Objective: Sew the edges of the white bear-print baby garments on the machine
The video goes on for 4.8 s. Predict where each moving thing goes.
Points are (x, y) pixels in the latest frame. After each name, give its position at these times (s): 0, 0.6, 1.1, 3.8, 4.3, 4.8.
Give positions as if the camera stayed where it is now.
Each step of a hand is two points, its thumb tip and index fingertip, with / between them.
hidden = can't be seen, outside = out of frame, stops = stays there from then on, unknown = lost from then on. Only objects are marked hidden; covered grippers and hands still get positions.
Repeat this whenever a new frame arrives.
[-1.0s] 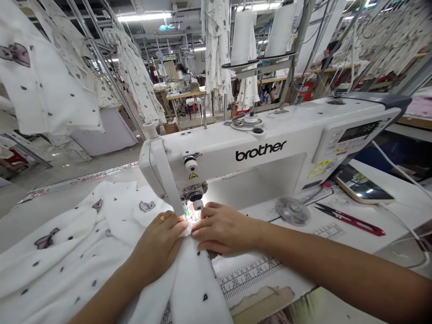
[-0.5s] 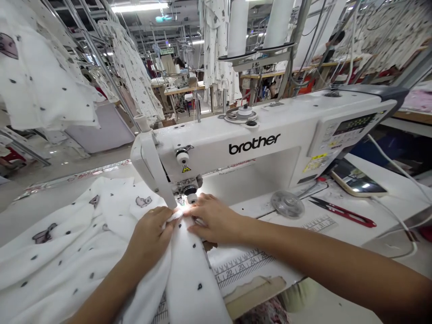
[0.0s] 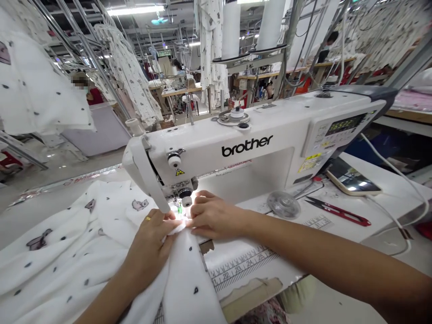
white bear-print baby garment: (88, 252) (84, 251) (84, 248) outside outside outside
left hand: (169, 229)/(183, 225) (179, 236)/(190, 230) (174, 230)/(186, 221) unknown
right hand: (192, 233)/(188, 231) (194, 233)/(193, 231) (192, 233)/(186, 217) outside outside outside

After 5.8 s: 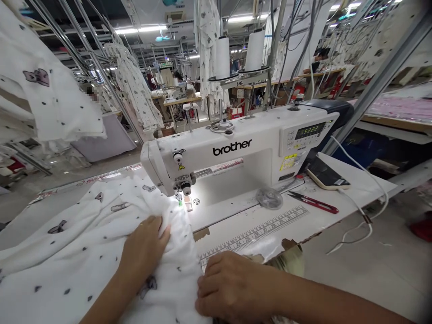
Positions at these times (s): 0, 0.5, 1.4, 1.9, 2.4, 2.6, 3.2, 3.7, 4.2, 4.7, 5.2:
white bear-print baby garment: (91, 250) (100, 231) (105, 222) (105, 224) (102, 227) (101, 225) (104, 226) (99, 225) (104, 232) (99, 238) (107, 232)
left hand: (164, 223)/(159, 230) (166, 224)/(187, 214) (166, 223)/(164, 225) (163, 226)/(182, 214) (163, 212)/(171, 208) (164, 220)/(159, 222) (158, 227)/(179, 214) (159, 207)/(176, 202) (181, 226)/(181, 226) (170, 221)/(175, 231) (176, 217)/(165, 234)
right hand: (208, 310)/(212, 309) (210, 286)/(212, 279) (190, 261)/(194, 257) (198, 261)/(203, 259) (190, 238)/(198, 240) (189, 237)/(195, 239) (191, 237)/(199, 240) (188, 220)/(191, 225) (192, 215)/(187, 212) (185, 220)/(186, 220) (195, 223)/(194, 225)

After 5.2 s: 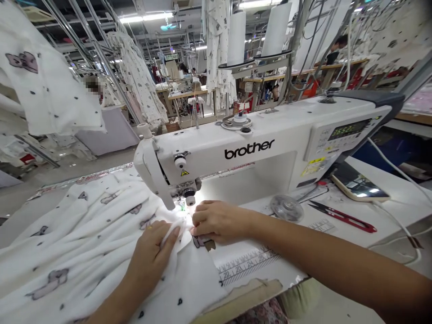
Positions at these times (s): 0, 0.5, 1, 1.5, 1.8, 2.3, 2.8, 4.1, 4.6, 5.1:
white bear-print baby garment: (95, 248) (97, 248) (98, 248) (90, 246) (90, 241) (91, 238) (93, 238) (89, 237) (89, 239) (92, 235)
left hand: (177, 228)/(163, 248) (183, 236)/(184, 231) (181, 245)/(193, 235) (175, 238)/(189, 227) (174, 230)/(188, 221) (175, 225)/(185, 219) (175, 213)/(168, 228) (156, 244)/(174, 222) (168, 244)/(168, 246) (166, 252)/(190, 235)
right hand: (199, 235)/(197, 237) (203, 239)/(198, 244) (203, 239)/(199, 243) (194, 233)/(189, 227) (191, 231)/(187, 221) (192, 229)/(187, 218) (193, 237)/(188, 230) (196, 253)/(191, 244) (199, 273)/(198, 264) (202, 277)/(201, 267)

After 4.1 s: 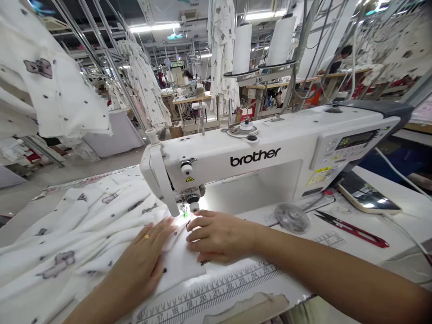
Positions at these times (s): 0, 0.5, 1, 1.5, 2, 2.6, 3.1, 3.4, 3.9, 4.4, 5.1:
white bear-print baby garment: (91, 241) (91, 243) (94, 239) (86, 236) (88, 236) (85, 237) (86, 236) (86, 234) (82, 235) (73, 235) outside
left hand: (157, 251)/(176, 228) (170, 251)/(170, 254) (167, 260)/(192, 242) (172, 237)/(187, 223) (180, 237)/(188, 239) (179, 240)/(187, 241) (183, 243)/(193, 244) (175, 246)/(190, 237) (170, 234)/(185, 219) (174, 228)/(183, 216) outside/(91, 313)
right hand: (198, 262)/(193, 252) (201, 284)/(199, 274) (204, 289)/(202, 277) (198, 274)/(195, 260) (198, 269)/(194, 257) (197, 250)/(195, 247) (198, 249)/(193, 243) (197, 253)/(193, 240) (193, 247)/(188, 226) (193, 232)/(190, 220) (194, 222)/(191, 221)

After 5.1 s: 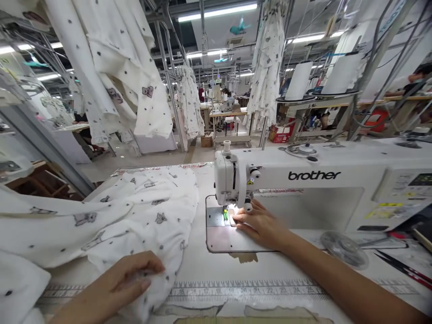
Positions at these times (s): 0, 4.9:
left hand: (149, 273)/(160, 265) (230, 323)/outside
right hand: (238, 222)/(233, 221) (287, 323)/(279, 233)

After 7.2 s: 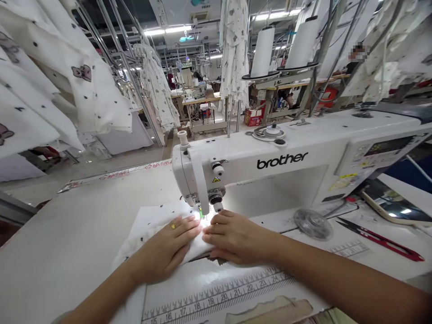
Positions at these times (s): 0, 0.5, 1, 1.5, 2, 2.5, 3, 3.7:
small white bear-print garment piece: (149, 236) (153, 222) (153, 225) (150, 227) (150, 227) (148, 224) (145, 222) (133, 216)
left hand: (186, 244)/(205, 228) (187, 233)/(205, 220) (190, 233)/(206, 232) (188, 233)/(205, 229) (190, 235)/(210, 228) (188, 229)/(206, 223) (187, 219)/(202, 215) (175, 206)/(182, 206)
right hand: (211, 257)/(206, 242) (211, 247)/(206, 233) (213, 247)/(208, 235) (213, 239)/(209, 231) (213, 245)/(210, 233) (210, 242)/(204, 228) (211, 241)/(209, 225) (210, 233)/(209, 224)

